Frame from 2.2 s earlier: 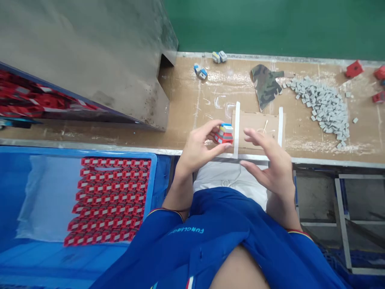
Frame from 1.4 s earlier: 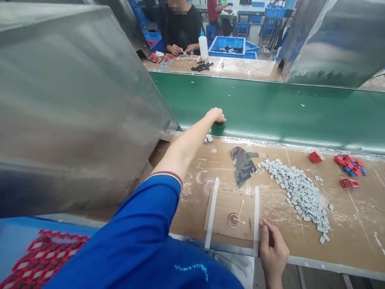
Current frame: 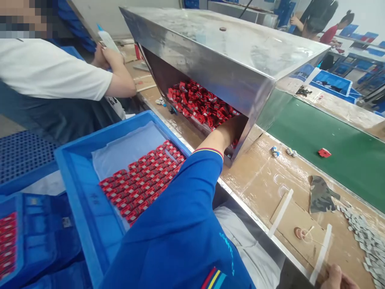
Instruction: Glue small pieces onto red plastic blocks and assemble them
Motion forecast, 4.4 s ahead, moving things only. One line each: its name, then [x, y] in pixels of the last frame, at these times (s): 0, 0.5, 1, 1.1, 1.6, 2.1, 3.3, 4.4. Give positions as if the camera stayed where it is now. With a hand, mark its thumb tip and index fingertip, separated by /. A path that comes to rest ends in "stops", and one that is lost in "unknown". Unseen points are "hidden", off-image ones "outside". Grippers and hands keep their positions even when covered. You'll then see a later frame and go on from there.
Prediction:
red plastic block with pale windows: hidden hidden [275, 212] [282, 211] [299, 245] [299, 243] [294, 240] [290, 241]
cotton swab: hidden hidden hidden hidden [321, 242] [321, 242] [320, 242] [309, 245]

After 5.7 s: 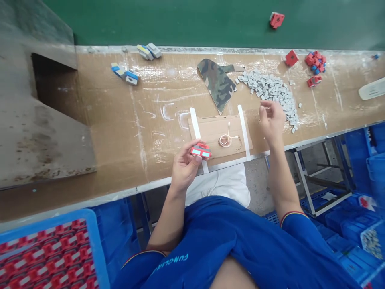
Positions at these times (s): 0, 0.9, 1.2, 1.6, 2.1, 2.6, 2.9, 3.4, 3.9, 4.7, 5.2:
red plastic block with pale windows: [201, 151] [205, 155] [208, 158] [209, 159] [210, 159] [210, 160] [210, 159] [211, 160] [209, 157] [215, 163] [216, 161]
small gray plastic piece: hidden [260, 111] [247, 142] [238, 154] [247, 145] [243, 149] [241, 150] [217, 161] [213, 159] [218, 163] [219, 161]
left hand: [202, 158]/[200, 143] [207, 163]/[205, 144] [211, 166]/[210, 148] [213, 168]/[213, 151] [214, 168]/[213, 150] [213, 169]/[214, 149] [212, 168]/[213, 151] [214, 169]/[216, 152] [214, 165]/[215, 150] [216, 170]/[222, 158] [215, 168]/[220, 150]
right hand: [259, 108]/[257, 106] [259, 108]/[259, 110] [248, 144]/[247, 131] [239, 153]/[240, 150] [252, 143]/[247, 147] [242, 149]/[242, 144] [243, 151]/[240, 152] [219, 160]/[217, 161] [217, 159]/[213, 163] [220, 165]/[225, 173] [222, 168]/[222, 172]

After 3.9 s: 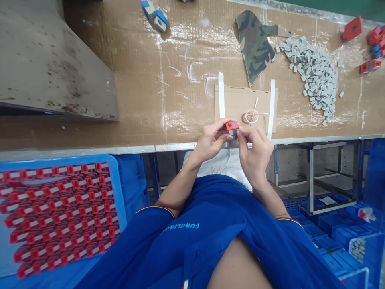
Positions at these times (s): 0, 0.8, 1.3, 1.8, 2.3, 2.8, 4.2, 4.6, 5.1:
red plastic block with pale windows: [232, 129] [235, 138] [238, 135] [236, 135] [236, 139] [232, 128] [235, 132] stops
cotton swab: [259, 114] [259, 114] [259, 114] [259, 114] [259, 114] [259, 114] [255, 128] stops
small gray plastic piece: [237, 132] [240, 138] [241, 136] [240, 136] [240, 139] hidden hidden hidden hidden
left hand: [237, 138]/[238, 124] [235, 145]/[244, 134] [235, 143]/[244, 125] [235, 142]/[243, 129] [239, 148]/[245, 136] [239, 141]/[235, 124] [242, 141]/[238, 126] stops
right hand: [241, 132]/[235, 136] [241, 141]/[245, 149] [243, 143]/[242, 148] [240, 142]/[242, 149] [240, 147]/[241, 152] [265, 121]/[268, 112] [257, 128]/[259, 127] [250, 130]/[252, 129] [254, 131]/[254, 131]

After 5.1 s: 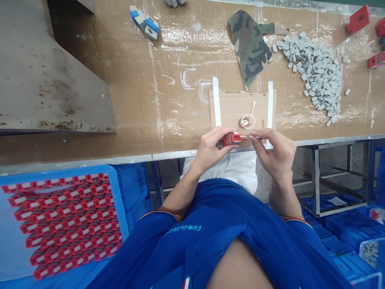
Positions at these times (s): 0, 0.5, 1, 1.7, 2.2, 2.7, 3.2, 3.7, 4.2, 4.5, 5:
red plastic block with pale windows: [232, 140] [232, 139] [221, 143] [154, 149] [174, 164] [197, 158] [208, 152] [219, 163] [224, 167] [218, 164] [221, 170]
cotton swab: [249, 136] [249, 135] [249, 124] hidden hidden hidden hidden hidden hidden hidden hidden
blue, yellow and gray toy top piece: [151, 30] [151, 30] [151, 30] [148, 33] [202, 152] [226, 156] [224, 151] [227, 147] [227, 149] [220, 148] [227, 154]
left hand: [239, 147]/[236, 133] [239, 146]/[236, 133] [228, 152]/[226, 135] [156, 159]/[163, 140] [154, 169]/[188, 146] [196, 172]/[206, 137] [217, 164]/[213, 145] [222, 176]/[225, 145] [225, 183]/[225, 142] [217, 173]/[218, 143] [219, 175]/[225, 143]
right hand: [250, 139]/[249, 139] [249, 137]/[249, 136] [258, 117]/[270, 89] [147, 53]/[142, 35] [199, 172]/[194, 140] [222, 168]/[224, 143] [221, 163]/[220, 148] [219, 164]/[222, 137] [225, 178]/[232, 147] [221, 173]/[225, 148] [211, 184]/[224, 155]

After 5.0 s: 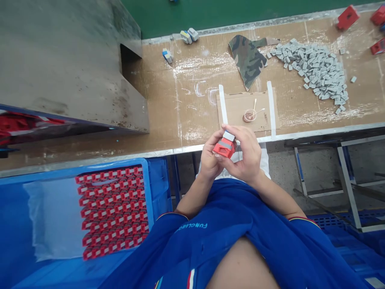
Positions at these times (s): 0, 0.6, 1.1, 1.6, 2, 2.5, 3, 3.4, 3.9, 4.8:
red plastic block with pale windows: [224, 149] [220, 145] [228, 143] [233, 138] [229, 144] [220, 140] [214, 135] [208, 125] [213, 130] [229, 173]
blue, yellow and gray toy top piece: [229, 136] [224, 133] [226, 133] [232, 131] [229, 136] [228, 125] [217, 122] [213, 112] [217, 117] [221, 177]
left hand: [222, 152]/[229, 132] [217, 145]/[229, 130] [226, 148]/[231, 130] [222, 144]/[234, 122] [225, 146]/[232, 127] [220, 144]/[228, 108] [213, 135]/[218, 104] [206, 124]/[213, 106] [212, 130]/[216, 108] [218, 178]/[234, 141]
right hand: [215, 157]/[222, 128] [210, 151]/[214, 125] [213, 150]/[220, 122] [219, 148]/[224, 122] [218, 149]/[228, 122] [206, 148]/[210, 104] [201, 143]/[200, 106] [197, 132]/[196, 96] [202, 135]/[203, 103] [222, 188]/[226, 155]

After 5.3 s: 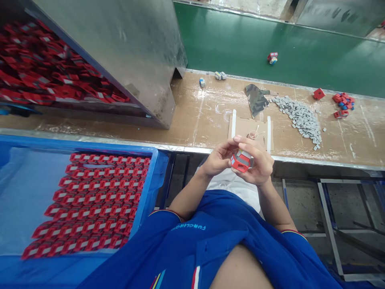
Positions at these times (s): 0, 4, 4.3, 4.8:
red plastic block with pale windows: [241, 162] hidden [275, 59] [275, 59]
red plastic block with pale windows: hidden [102, 96] [95, 91] [187, 142]
left hand: [233, 162]/[242, 142] [102, 88]/[106, 92] [86, 70]/[105, 85] [176, 121]/[192, 146]

